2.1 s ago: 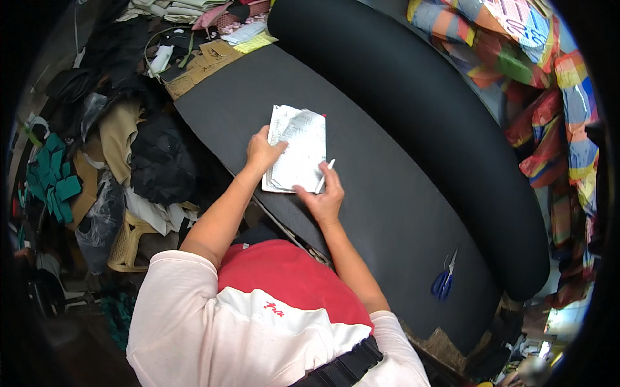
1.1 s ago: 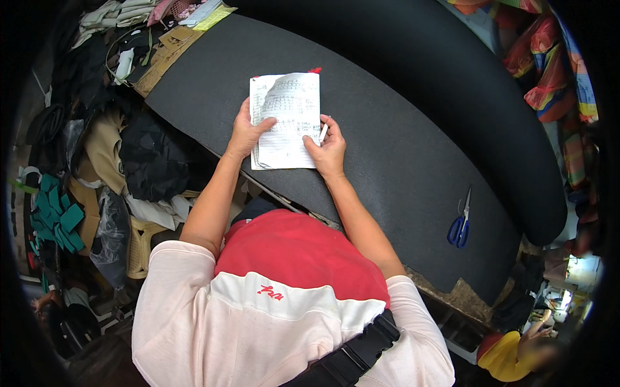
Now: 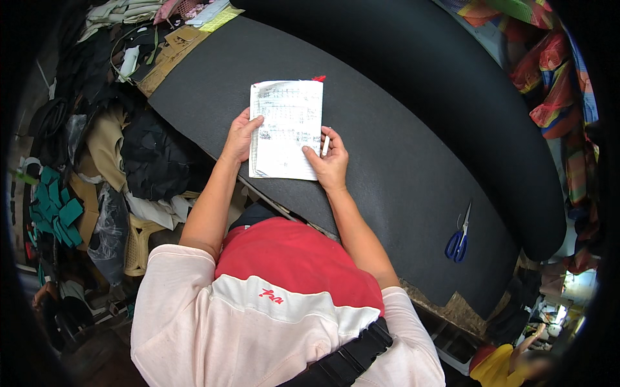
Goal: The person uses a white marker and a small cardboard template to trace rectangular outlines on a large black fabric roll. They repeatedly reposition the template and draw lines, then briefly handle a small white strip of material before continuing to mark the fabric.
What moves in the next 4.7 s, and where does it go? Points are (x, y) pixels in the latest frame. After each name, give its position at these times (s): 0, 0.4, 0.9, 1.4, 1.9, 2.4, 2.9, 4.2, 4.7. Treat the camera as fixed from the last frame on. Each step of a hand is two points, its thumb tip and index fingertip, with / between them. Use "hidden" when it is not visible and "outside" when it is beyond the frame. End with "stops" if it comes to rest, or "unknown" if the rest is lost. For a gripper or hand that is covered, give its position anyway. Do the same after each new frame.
white notebook: (286, 130) (286, 130) (285, 130) (287, 131) (287, 131) (289, 131) (290, 130) (276, 126) (311, 82)
white marker: (325, 145) (325, 146) (325, 146) (326, 146) (327, 146) (328, 147) (329, 147) (453, 205) (466, 239)
left hand: (263, 117)/(267, 108) (263, 118)/(267, 108) (263, 119)/(267, 108) (265, 118)/(268, 107) (266, 118)/(270, 107) (268, 118)/(271, 107) (268, 118)/(272, 108) (254, 116)/(258, 104) (291, 63)/(296, 43)
right hand: (304, 147)/(319, 128) (304, 148)/(319, 128) (305, 147)/(318, 129) (306, 148)/(318, 129) (307, 149)/(321, 130) (309, 149)/(322, 131) (310, 149)/(324, 130) (442, 194)/(457, 194) (457, 228)/(469, 235)

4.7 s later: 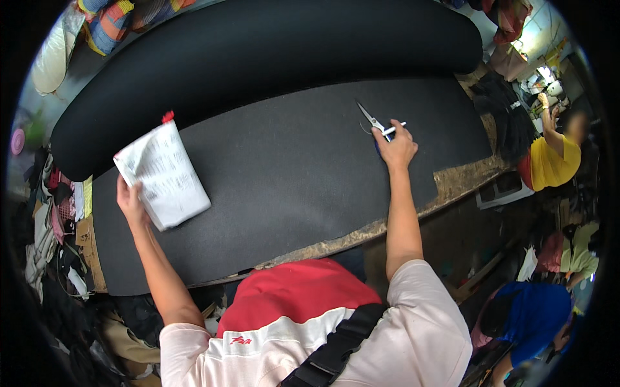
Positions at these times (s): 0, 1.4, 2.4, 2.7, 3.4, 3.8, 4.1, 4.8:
white notebook: (163, 176) (158, 221) (166, 215) (153, 228) (83, 264) stops
white marker: (394, 129) (378, 127) (284, 154) (230, 154) (146, 176) (112, 187) (93, 195) (106, 250)
blue-handled scissors: (377, 127) (375, 145) (286, 170) (232, 170) (87, 199) stops
small rounded cardboard template: (83, 232) (83, 232) (83, 232) (83, 232) (83, 232) (76, 225) (88, 222) (117, 272)
left hand: (138, 184)/(128, 167) (140, 239)/(125, 241) (145, 239)/(131, 239) (130, 244)/(113, 244) (85, 274)/(86, 296) (78, 282)/(82, 304) (120, 248)/(110, 245) (125, 290)/(123, 289)
right hand: (375, 131)/(393, 122) (368, 150)/(373, 136) (283, 173)/(283, 165) (233, 173)/(232, 165) (88, 208)/(86, 197) (80, 216)/(81, 211) (100, 207)/(98, 208) (123, 269)/(118, 254)

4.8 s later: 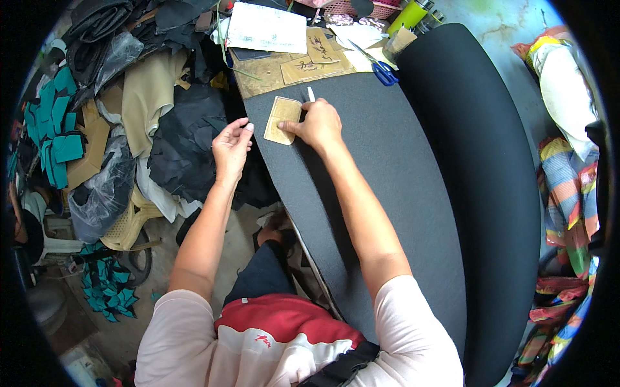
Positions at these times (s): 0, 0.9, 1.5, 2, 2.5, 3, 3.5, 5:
white marker: (311, 96) (293, 91) (314, 104) (332, 115) (325, 98) (314, 88) (286, 137) (333, 196)
small rounded cardboard template: (283, 120) (268, 119) (266, 118) (293, 112) (297, 110) (296, 110) (292, 108) (305, 157)
left hand: (252, 127)/(249, 120) (267, 128)/(260, 110) (269, 128)/(260, 110) (288, 122)/(279, 101) (299, 122)/(290, 105) (296, 122)/(288, 104) (292, 122)/(284, 105) (301, 155)/(285, 145)
right hand: (287, 127)/(305, 116) (284, 88)/(283, 90) (276, 136)/(285, 133) (326, 112)/(324, 111) (321, 97)/(320, 95) (308, 90)/(307, 88) (288, 138)/(296, 126) (326, 205)/(326, 192)

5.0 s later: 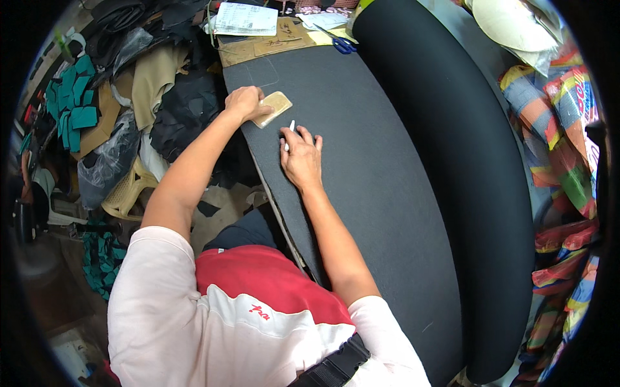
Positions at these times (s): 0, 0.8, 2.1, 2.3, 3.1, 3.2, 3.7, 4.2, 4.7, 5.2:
white marker: (290, 134) (296, 115) (278, 125) (265, 123) (303, 97) (298, 91) (292, 88) (266, 123) (319, 138) (290, 124)
small rounded cardboard template: (270, 108) (253, 112) (254, 111) (253, 111) (277, 102) (276, 102) (277, 102) (277, 102) (281, 137) (268, 148)
left hand: (268, 109)/(256, 103) (246, 113)/(243, 104) (249, 113)/(248, 104) (249, 113)/(248, 104) (274, 108)/(270, 96) (275, 109)/(271, 98) (276, 109)/(271, 98) (274, 109)/(269, 97) (282, 144)/(285, 146) (275, 165)/(271, 148)
right hand: (284, 142)/(284, 131) (290, 113)/(290, 111) (272, 125)/(275, 125) (260, 124)/(260, 127) (299, 93)/(301, 93) (294, 88)/(296, 87) (288, 88)/(289, 87) (270, 122)/(277, 120) (294, 133)/(312, 127) (281, 129)/(284, 120)

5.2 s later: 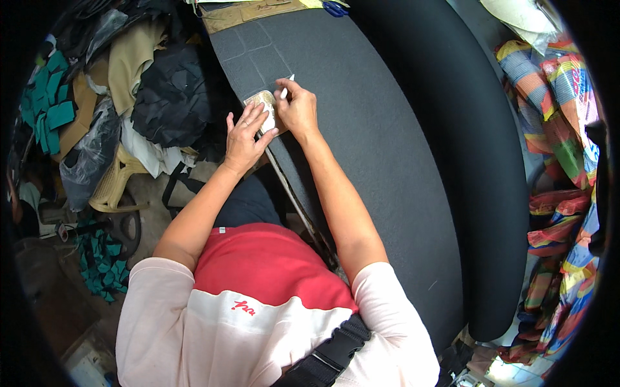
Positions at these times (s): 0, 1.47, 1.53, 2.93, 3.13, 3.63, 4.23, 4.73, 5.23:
white marker: (287, 87) (325, 94) (322, 90) (332, 144) (326, 146) (298, 93) (338, 156) (342, 165) (313, 149)
small rounded cardboard template: (265, 113) (295, 100) (295, 100) (288, 99) (288, 99) (284, 97) (316, 169) (316, 176) (294, 159)
left hand: (273, 131)/(267, 113) (292, 117)/(292, 99) (292, 116)/(292, 99) unknown
right hand: (277, 93)/(280, 84) (322, 94)/(321, 92) (318, 88)/(318, 86) (329, 137)/(324, 138) (323, 139)/(319, 139) (278, 113)/(288, 99) (329, 185)/(329, 159) (313, 184)/(329, 171) (298, 171)/(304, 159)

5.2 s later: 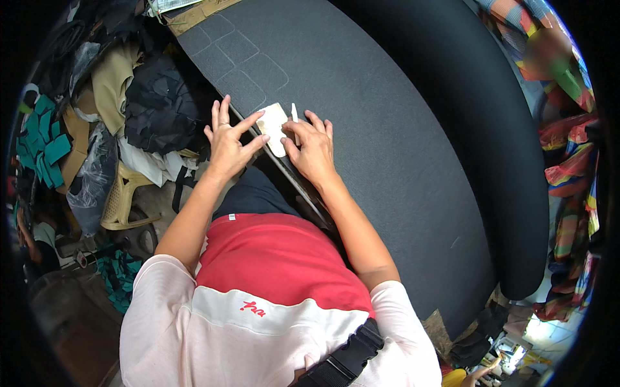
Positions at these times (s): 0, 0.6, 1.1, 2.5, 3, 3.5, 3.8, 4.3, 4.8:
white marker: (294, 116) (293, 98) (309, 131) (308, 84) (295, 136) (355, 140) (337, 150) (325, 144) (319, 141)
small rounded cardboard template: (276, 129) (277, 127) (276, 127) (296, 107) (303, 106) (323, 139) (313, 169) (306, 161) (310, 166)
left hand: (266, 137)/(262, 112) (279, 142)/(268, 118) (278, 141)/(266, 116) (299, 119)/(288, 97) (301, 116)/(290, 95) (317, 145)/(304, 148) (309, 194)/(313, 185) (304, 179)/(310, 172) (307, 183)/(312, 176)
right hand: (284, 141)/(287, 128) (286, 98)/(286, 95) (302, 130)/(303, 125) (305, 85)/(307, 82) (304, 127)/(306, 123) (334, 139)/(347, 128) (324, 160)/(329, 146) (322, 145)/(322, 138) (318, 145)/(318, 139)

